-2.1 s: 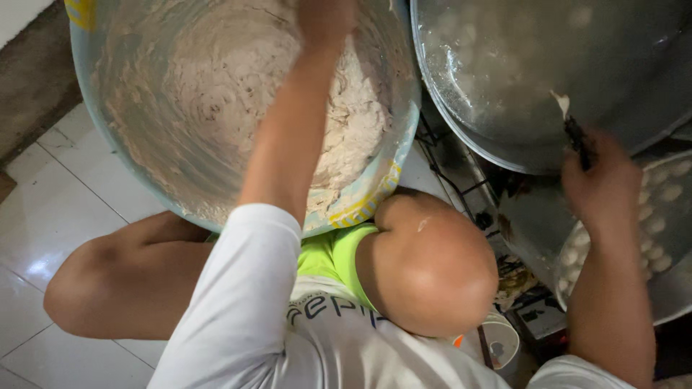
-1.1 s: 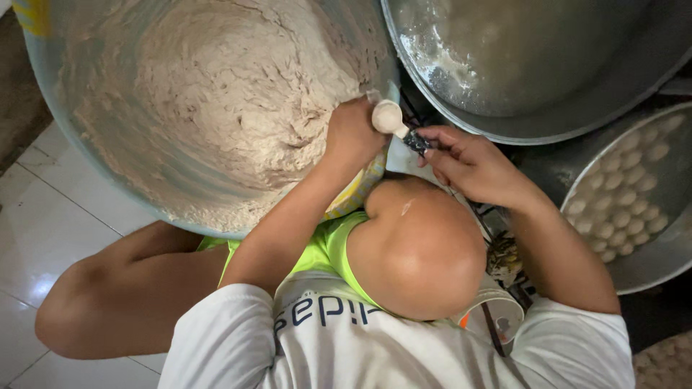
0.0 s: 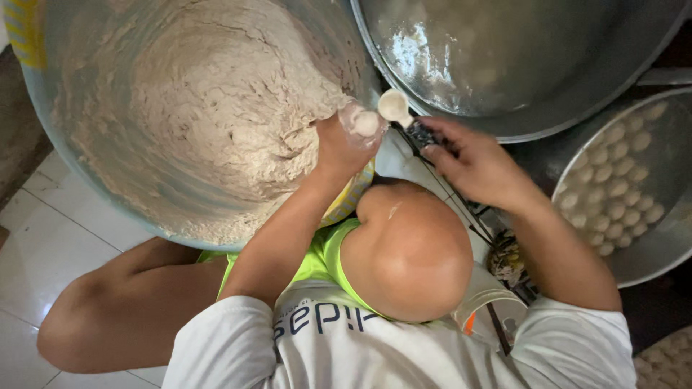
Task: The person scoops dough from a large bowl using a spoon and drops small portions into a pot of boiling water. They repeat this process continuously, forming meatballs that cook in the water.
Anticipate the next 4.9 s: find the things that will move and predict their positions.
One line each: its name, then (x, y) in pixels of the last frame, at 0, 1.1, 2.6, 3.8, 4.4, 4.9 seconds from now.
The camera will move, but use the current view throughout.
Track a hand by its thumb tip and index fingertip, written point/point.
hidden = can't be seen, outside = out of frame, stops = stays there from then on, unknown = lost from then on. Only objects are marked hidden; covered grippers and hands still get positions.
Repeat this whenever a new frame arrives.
small scoop spoon with black handle: (418, 132) (501, 76) (505, 90) (470, 41) (464, 58) (397, 136)
left hand: (383, 117)/(366, 117) (350, 129)/(328, 110) (364, 115)/(352, 117) (343, 111)/(321, 99) (372, 111)/(360, 108) (373, 122)/(361, 111)
right hand: (432, 153)/(425, 123) (505, 96)/(511, 69) (505, 110)/(512, 82) (470, 61)/(469, 39) (481, 85)/(476, 68) (416, 151)/(403, 138)

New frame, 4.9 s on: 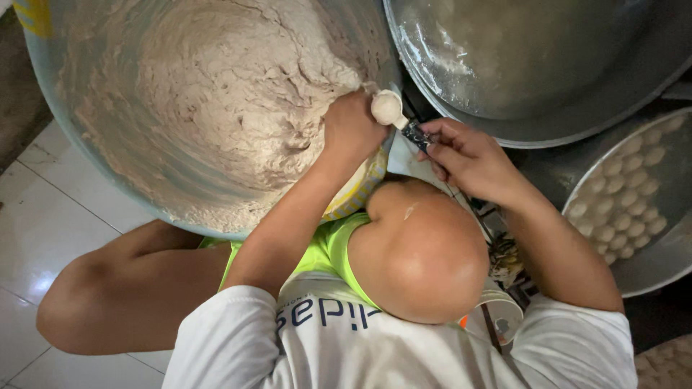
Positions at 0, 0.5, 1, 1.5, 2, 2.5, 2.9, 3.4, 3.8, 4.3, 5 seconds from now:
small scoop spoon with black handle: (412, 132) (499, 59) (431, 118) (413, 116) outside (417, 110) (398, 121) (428, 5) (425, 75) (398, 120) outside
left hand: (387, 115)/(376, 104) (374, 101)/(362, 108) (392, 102)/(377, 103) (363, 118)/(343, 102) (379, 113)/(355, 102) (380, 99)/(366, 92) (375, 112)/(358, 99) (372, 99)/(368, 101) (377, 93)/(361, 96) (370, 107)/(360, 99) (344, 110)/(318, 109)
right hand: (431, 149)/(418, 135) (507, 80)/(510, 62) (447, 138)/(441, 113) (433, 126)/(419, 115) (451, 11)/outside (433, 132)/(424, 105) (419, 133)/(405, 115) (433, 31)/(441, 5) (448, 98)/(442, 74) (417, 136)/(404, 117) (464, 15)/outside

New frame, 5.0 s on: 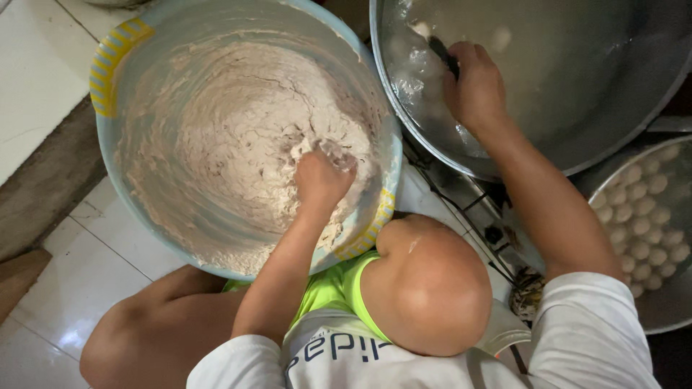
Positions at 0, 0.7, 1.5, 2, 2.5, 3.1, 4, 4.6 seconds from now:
small scoop spoon with black handle: (438, 48) (486, 93) (405, 155) (437, 60) (413, 154) (413, 139) (503, 116) (460, 159)
left hand: (353, 159)/(329, 160) (357, 143)/(350, 137) (377, 153)/(358, 142) (376, 148)/(369, 148) (386, 144)/(368, 143) (367, 149)/(354, 158) (289, 125)/(272, 122) (388, 159)/(371, 163)
right hand: (452, 73)/(452, 52) (486, 116)/(492, 92) (422, 167)/(408, 145) (447, 78)/(450, 58) (430, 170)/(423, 149) (432, 150)/(419, 140) (510, 141)/(518, 117) (478, 175)/(470, 157)

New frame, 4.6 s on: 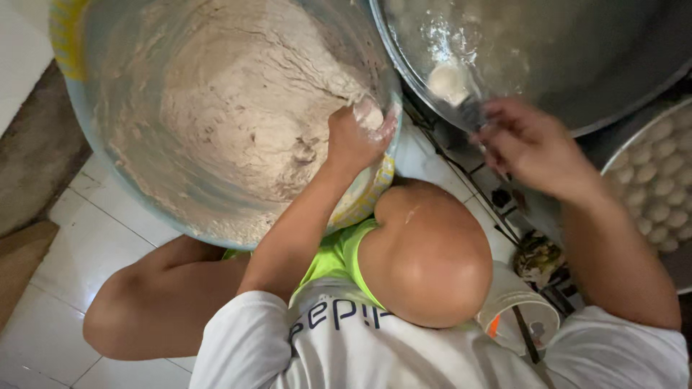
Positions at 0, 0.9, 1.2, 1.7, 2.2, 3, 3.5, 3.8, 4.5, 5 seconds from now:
small scoop spoon with black handle: (471, 113) (498, 98) (515, 87) (422, 134) (472, 107) (445, 126) (421, 131) (517, 51) (388, 100) (379, 116)
left hand: (392, 116)/(374, 121) (380, 108)/(367, 115) (386, 110)/(377, 108) (398, 119)/(386, 114) (369, 130)/(343, 130) (398, 116)/(382, 113) (387, 126)/(370, 114) (337, 118)/(327, 131) (318, 123)/(310, 132) (317, 125)/(311, 125)
right hand: (491, 131)/(483, 111) (508, 120)/(508, 89) (519, 111)/(524, 88) (436, 155)/(432, 124) (487, 125)/(478, 105) (468, 142)/(461, 119) (439, 144)/(427, 126) (518, 69)/(524, 42) (406, 111)/(396, 85) (451, 112)/(451, 82)

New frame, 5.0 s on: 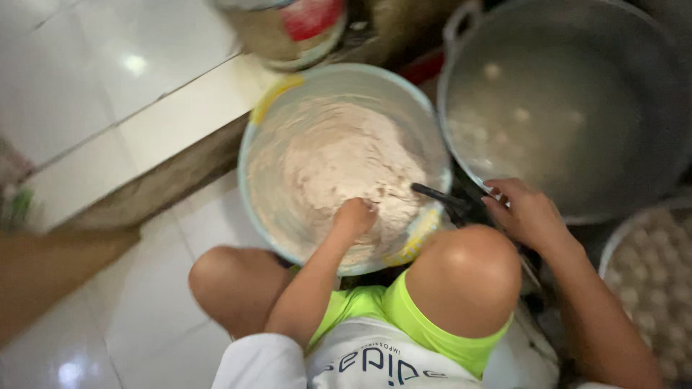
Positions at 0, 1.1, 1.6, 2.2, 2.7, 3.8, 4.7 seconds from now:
left hand: (375, 210)/(369, 211) (345, 184)/(338, 181) (345, 184)/(339, 180) (344, 184)/(339, 180) (340, 185)/(334, 180) (342, 186)/(337, 181) (338, 191)/(331, 187)
right hand: (487, 202)/(488, 184) outside outside outside outside outside outside

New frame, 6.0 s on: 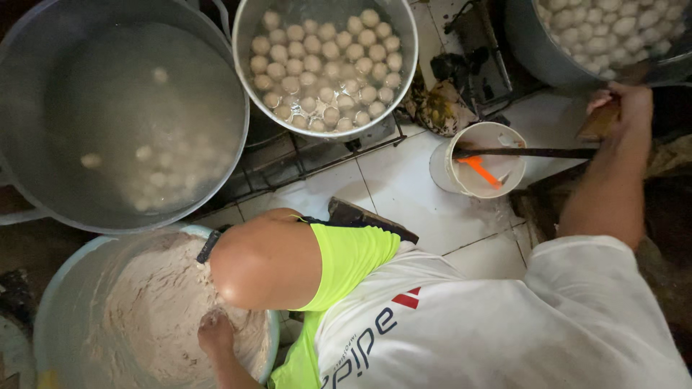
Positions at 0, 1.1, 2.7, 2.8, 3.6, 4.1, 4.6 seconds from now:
small scoop spoon with black handle: (209, 246) (209, 246) (209, 246) (209, 246) (200, 214) (224, 121) (220, 211)
wooden-handled strainer ladle: (627, 86) (652, 60) hidden hidden hidden hidden hidden
left hand: (218, 311)/(213, 313) (217, 311)/(215, 311) (210, 314)/(205, 318) (207, 313)/(206, 321) (145, 350)/(148, 350) (230, 233)/(210, 233) (226, 224)/(217, 234)
right hand: (618, 80)/(617, 88) (631, 77)/(635, 63) unknown

